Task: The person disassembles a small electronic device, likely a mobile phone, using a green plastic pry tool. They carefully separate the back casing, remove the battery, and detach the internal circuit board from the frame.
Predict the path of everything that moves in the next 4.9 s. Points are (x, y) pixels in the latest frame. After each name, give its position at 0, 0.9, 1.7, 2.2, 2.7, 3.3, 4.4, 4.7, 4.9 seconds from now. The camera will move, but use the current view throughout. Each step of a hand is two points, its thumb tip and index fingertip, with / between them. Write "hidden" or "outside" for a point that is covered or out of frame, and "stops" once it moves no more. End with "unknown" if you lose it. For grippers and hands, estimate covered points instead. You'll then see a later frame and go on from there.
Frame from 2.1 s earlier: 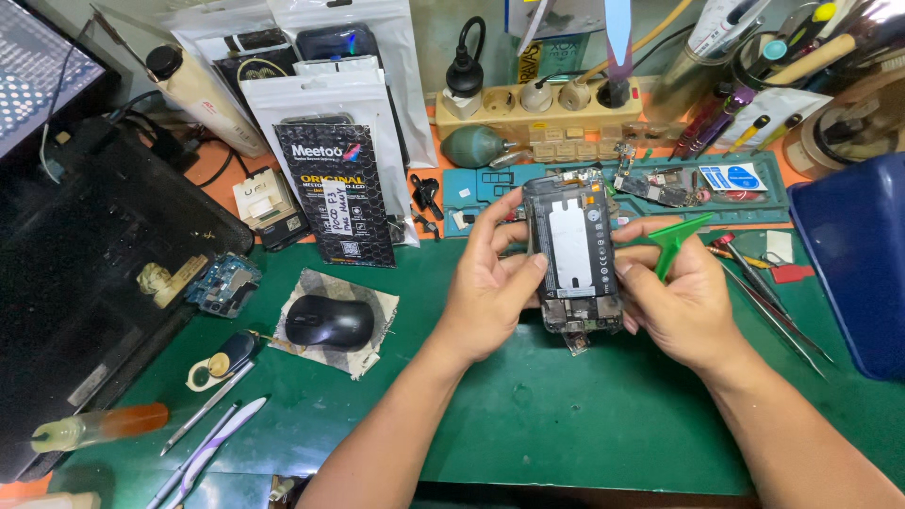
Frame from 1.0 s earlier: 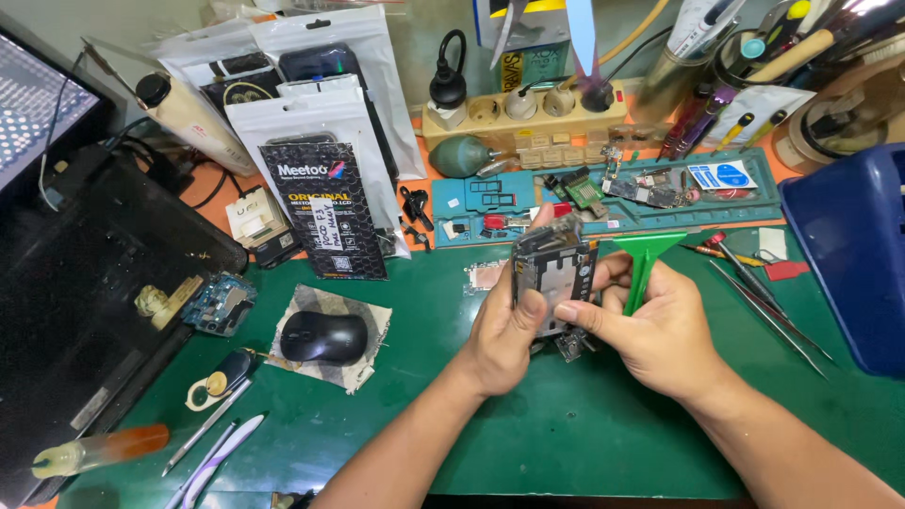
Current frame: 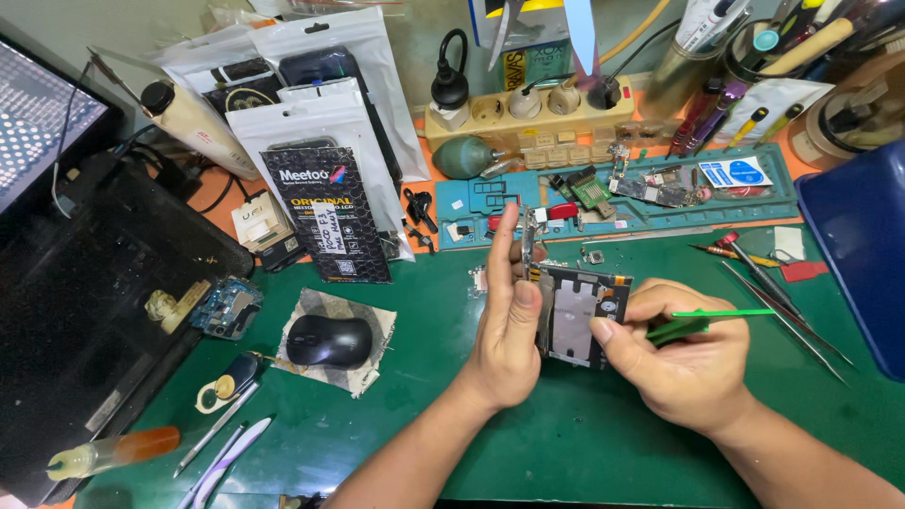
phone frame: (533, 269) (539, 284) (554, 270) (536, 325) (559, 276) (530, 286) (529, 278) (514, 282) (508, 277)
black and silver phone battery: (585, 317) (583, 302) (602, 319) (574, 301) (622, 256) (614, 277) (601, 284) (579, 275) (558, 268)
green plastic pry tool: (693, 322) (683, 274) (691, 328) (684, 318) (730, 272) (686, 247) (668, 255) (657, 260) (622, 308)
left hand: (523, 287)/(510, 215) (522, 283)/(571, 262) (542, 287)/(547, 223) (530, 259)/(562, 251) (545, 273)/(558, 273) (550, 285)/(565, 265) (537, 289)/(535, 305) (529, 277)/(546, 277) (520, 271)/(537, 245)
right hand: (597, 323)/(625, 334) (613, 296)/(623, 306) (601, 329)/(625, 319) (610, 354)/(587, 292) (659, 246)/(662, 250) (619, 258)/(606, 259) (606, 269)/(607, 293) (601, 278)/(618, 213) (565, 332)/(582, 266)

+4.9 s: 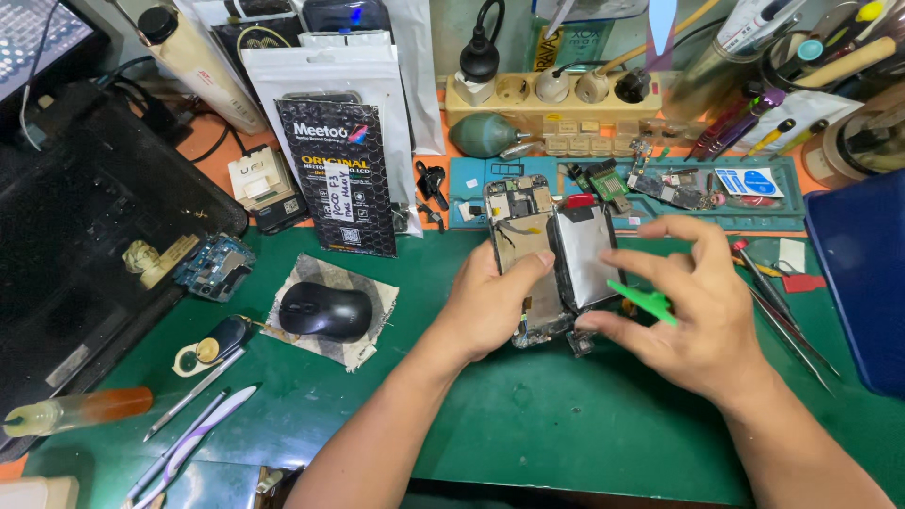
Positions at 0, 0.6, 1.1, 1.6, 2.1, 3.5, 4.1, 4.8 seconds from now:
phone frame: (529, 260) (533, 254) (550, 259) (528, 248) (538, 257) (550, 264) (514, 253) (391, 198)
black and silver phone battery: (584, 256) (591, 242) (607, 241) (585, 234) (584, 246) (607, 259) (660, 248) (488, 388)
green plastic pry tool: (648, 301) (599, 334) (618, 312) (616, 307) (617, 336) (680, 346) (850, 229) (547, 465)
left hand: (544, 255)/(562, 230) (554, 257)/(562, 267) (575, 261)/(584, 271) (547, 247)/(552, 266) (554, 260)/(550, 293) (556, 276)/(553, 296) (535, 258)/(551, 233) (388, 191)/(404, 138)
right hand: (585, 321)/(610, 256) (577, 291)/(582, 289) (608, 283)/(612, 292) (581, 296)/(607, 271) (592, 291)/(601, 302) (639, 287)/(649, 307) (727, 234)/(747, 248) (536, 429)/(535, 436)

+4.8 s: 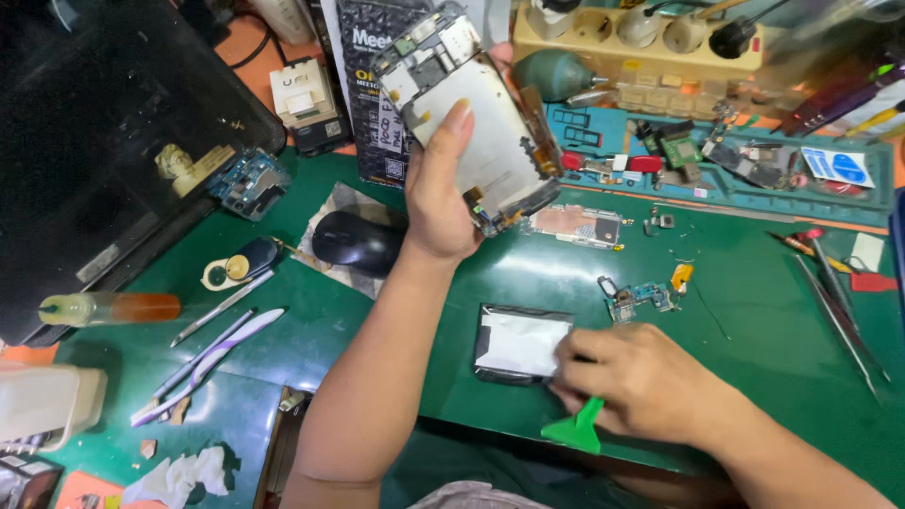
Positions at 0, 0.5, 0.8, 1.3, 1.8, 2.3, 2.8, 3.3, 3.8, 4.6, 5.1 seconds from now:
phone frame: (470, 122) (493, 130) (490, 131) (521, 153) (609, 205) (642, 234) (661, 232) (664, 237) (653, 246) (661, 240) (639, 212)
black and silver phone battery: (525, 344) (522, 331) (526, 341) (727, 275) (807, 278) (892, 277) stops
green plastic pry tool: (578, 426) (536, 357) (538, 358) (779, 306) (879, 276) (803, 242) (853, 239) (852, 241) (837, 248) (851, 241) (782, 232)
left hand: (469, 112)/(495, 51) (494, 122)/(517, 74) (487, 118)/(526, 72) (507, 132)/(554, 86) (583, 196)/(651, 182) (651, 247)/(595, 261) (663, 253)/(662, 194) (642, 220)/(660, 205) (623, 199)/(612, 238) (642, 222)/(658, 209) (639, 223)/(637, 168)
right hand: (571, 390)/(570, 397) (516, 382)/(544, 289) (522, 371)/(549, 312) (696, 300)/(744, 274) (798, 274)/outside (695, 214)/(701, 202) (720, 217)/(725, 211) (720, 220)/(727, 212) (708, 224)/(717, 217) (721, 220)/(724, 214) (678, 258)/(708, 195)

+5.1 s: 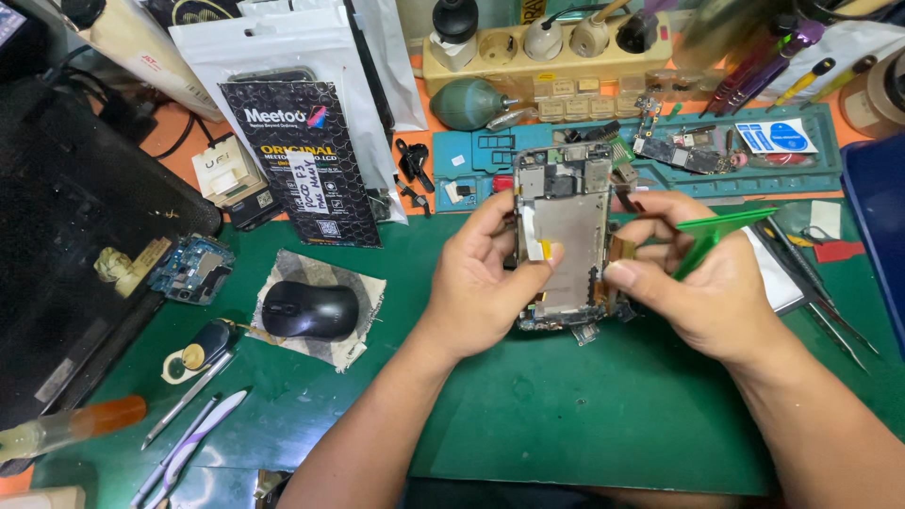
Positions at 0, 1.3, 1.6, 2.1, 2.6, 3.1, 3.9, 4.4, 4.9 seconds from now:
phone frame: (563, 238) (582, 210) (586, 211) (589, 216) (590, 220) (587, 223) (528, 257) (464, 308) (486, 325)
green plastic pry tool: (711, 233) (765, 235) (779, 240) (786, 248) (776, 251) (766, 252) (752, 255) (642, 296) (745, 216)
small blue circuit board: (587, 332) (587, 332) (587, 332) (587, 332) (587, 332) (587, 332) (587, 332) (609, 331) (625, 239)
left hand: (559, 253)/(548, 196) (537, 253)/(525, 161) (555, 314)/(533, 163) (550, 324)/(532, 170) (563, 324)/(540, 166) (561, 331)/(535, 173) (529, 356)/(532, 200) (457, 364)/(482, 274) (481, 386)/(498, 294)
right hand: (615, 276)/(632, 205) (639, 244)/(644, 227) (649, 246)/(654, 234) (651, 255)/(649, 236) (644, 257)/(643, 238) (639, 258)/(636, 244) (643, 255)/(642, 222) (624, 337)/(627, 319) (635, 252)/(654, 234)

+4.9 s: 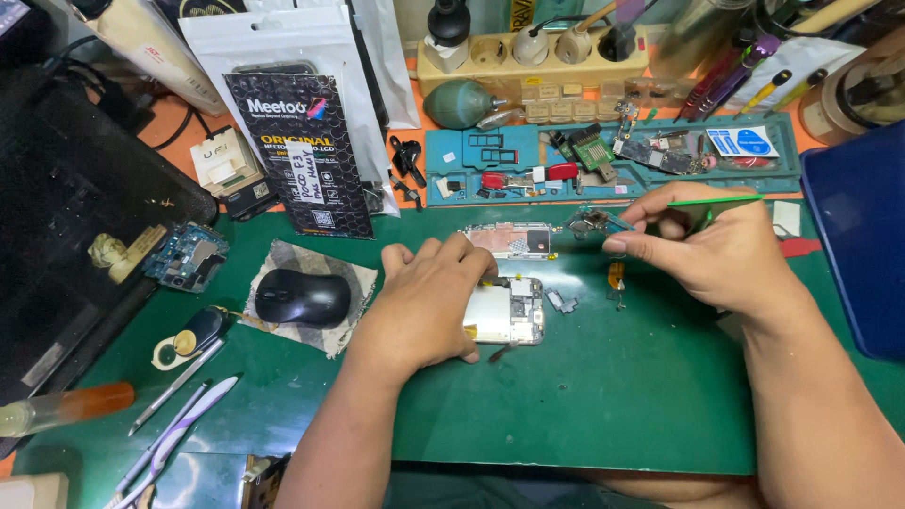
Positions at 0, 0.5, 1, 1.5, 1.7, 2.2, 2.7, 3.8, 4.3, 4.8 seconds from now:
phone frame: (474, 311) (475, 306) (494, 310) stops
green plastic pry tool: (711, 206) (729, 196) (693, 227) (718, 241) (719, 244) (716, 266) (721, 272) (694, 239) (694, 232) (702, 238)
small blue circuit board: (602, 223) (618, 217) (581, 252) (598, 253) (594, 251) (583, 258) (573, 258) (572, 224) (570, 219) (559, 216)
left hand: (468, 369)/(486, 282) (560, 328)/(555, 282) (559, 293)/(556, 194) (579, 312)/(579, 242) (572, 312)/(554, 241) (552, 273)/(530, 299) (545, 267)/(517, 299) (539, 243)/(547, 197) (562, 277)/(558, 207) (558, 264)/(555, 208)
right hand: (613, 241)/(630, 224) (637, 203)/(632, 194) (597, 249)/(597, 226) (615, 250)/(597, 245) (617, 255)/(599, 248) (598, 288)/(599, 257) (593, 299)/(596, 238) (612, 237)/(607, 263) (616, 226)/(613, 259) (613, 255)/(609, 198)

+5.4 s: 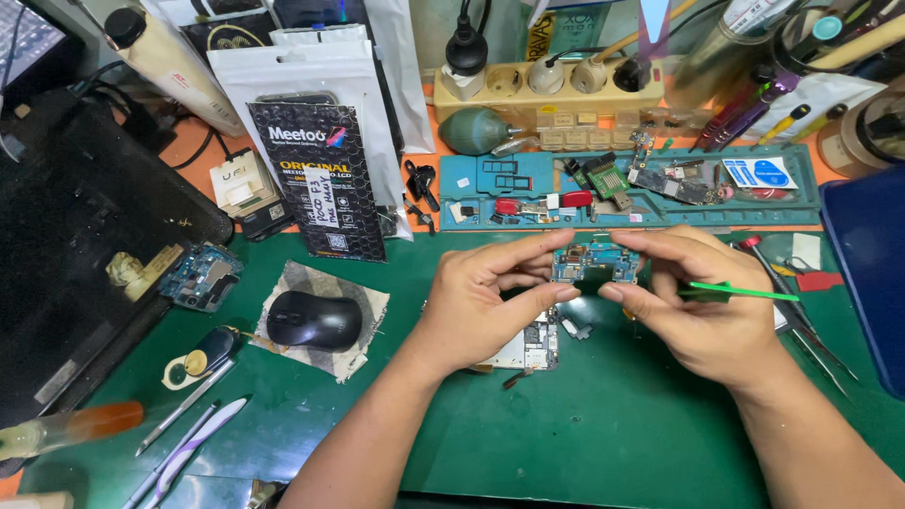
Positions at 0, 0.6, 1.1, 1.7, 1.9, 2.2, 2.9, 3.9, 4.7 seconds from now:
green plastic pry tool: (733, 291) (729, 299) (727, 309) (725, 313) (725, 313) (724, 314) (710, 320) (722, 324) (725, 327)
left hand: (570, 292)/(566, 234) (568, 298)/(566, 236) (566, 278)/(569, 239) (552, 272)/(564, 238) (547, 265)/(564, 239) (549, 274)/(565, 242) (561, 278)/(566, 245) (574, 301)/(553, 200) (576, 303)/(549, 195)
right hand: (610, 288)/(621, 234) (606, 290)/(622, 233) (602, 294)/(620, 238) (603, 304)/(616, 244) (600, 302)/(616, 245) (600, 299)/(616, 248) (592, 301)/(612, 252) (596, 309)/(613, 251) (600, 309)/(615, 254)

